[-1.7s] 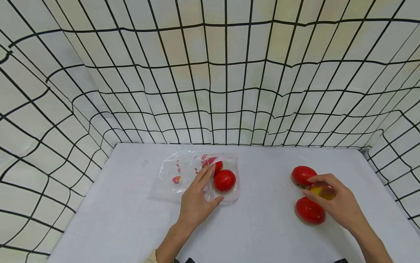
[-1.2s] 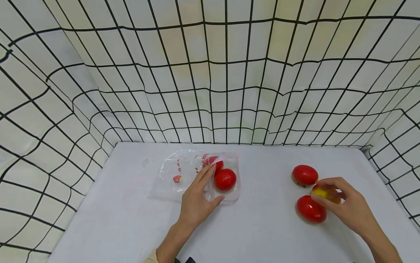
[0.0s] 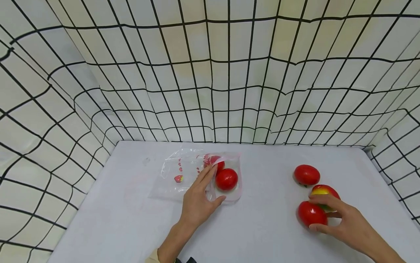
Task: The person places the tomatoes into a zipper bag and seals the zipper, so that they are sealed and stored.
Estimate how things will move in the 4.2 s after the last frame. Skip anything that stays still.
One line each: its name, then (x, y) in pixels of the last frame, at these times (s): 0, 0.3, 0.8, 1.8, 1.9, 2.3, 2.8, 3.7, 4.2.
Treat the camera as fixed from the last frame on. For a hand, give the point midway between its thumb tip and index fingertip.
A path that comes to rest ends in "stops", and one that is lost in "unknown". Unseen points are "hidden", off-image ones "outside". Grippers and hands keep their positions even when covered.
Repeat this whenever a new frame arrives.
red oval tomato: (312, 215) (309, 216) (302, 216) (288, 202) (288, 200) (283, 194) (275, 189) (254, 182) (246, 180)
right hand: (299, 211) (297, 214) (289, 215) (278, 201) (277, 199) (273, 194) (267, 189) (248, 183) (241, 181)

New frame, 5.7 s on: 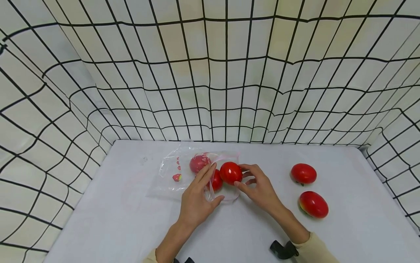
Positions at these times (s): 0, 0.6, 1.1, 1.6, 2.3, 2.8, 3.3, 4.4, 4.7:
red oval tomato: (200, 164) (197, 165) (196, 164) (195, 163) (189, 163) stops
red oval tomato: (231, 173) (228, 171) (228, 170) (226, 170) (220, 170) stops
right hand: (228, 175) (226, 173) (225, 173) (223, 175) (218, 179) (231, 174) (246, 174) (271, 175) (276, 176)

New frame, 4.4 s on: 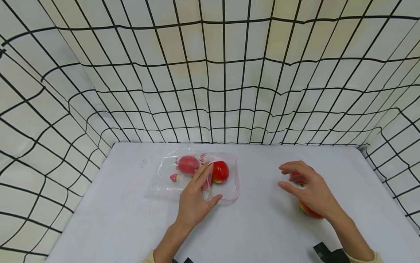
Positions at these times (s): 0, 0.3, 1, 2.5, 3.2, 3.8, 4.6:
right hand: (270, 176) (275, 177) (287, 181) (314, 195) (318, 202) (320, 209) (307, 206)

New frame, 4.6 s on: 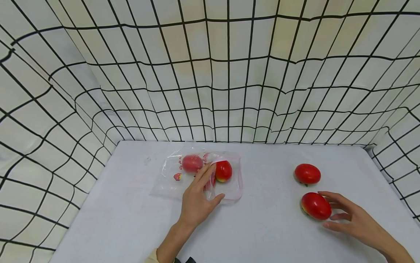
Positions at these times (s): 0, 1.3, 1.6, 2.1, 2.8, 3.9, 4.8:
red tomato with yellow-green patch: (316, 206) (311, 198) (307, 195) (300, 193) (290, 194) (272, 190) (256, 187)
right hand: (312, 206) (303, 196) (300, 194) (292, 192) (282, 193) (266, 191) (250, 187)

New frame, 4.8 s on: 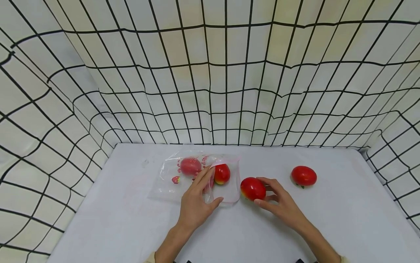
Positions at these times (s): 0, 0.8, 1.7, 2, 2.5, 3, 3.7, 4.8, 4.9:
red oval tomato: (206, 183) (206, 183) (206, 183) (204, 183) (200, 182) (198, 181) (192, 180) stops
red oval tomato: (221, 174) (221, 174) (220, 173) (218, 171) (212, 167) (209, 165) (203, 163) stops
red tomato with yellow-green patch: (253, 189) (242, 185) (234, 181) (231, 181) (228, 178) (225, 176) (217, 176) stops
right hand: (247, 189) (237, 186) (230, 183) (227, 181) (224, 179) (222, 178) (215, 180) (238, 175) (241, 173)

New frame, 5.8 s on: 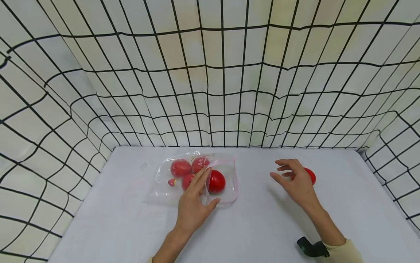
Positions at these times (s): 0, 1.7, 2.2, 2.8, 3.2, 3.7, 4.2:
red oval tomato: (304, 177) (304, 177) (304, 177) (302, 178) (300, 178) (292, 178) (282, 179)
right hand: (265, 168) (297, 163) (299, 167) (292, 175) (290, 177) (283, 177) (274, 178)

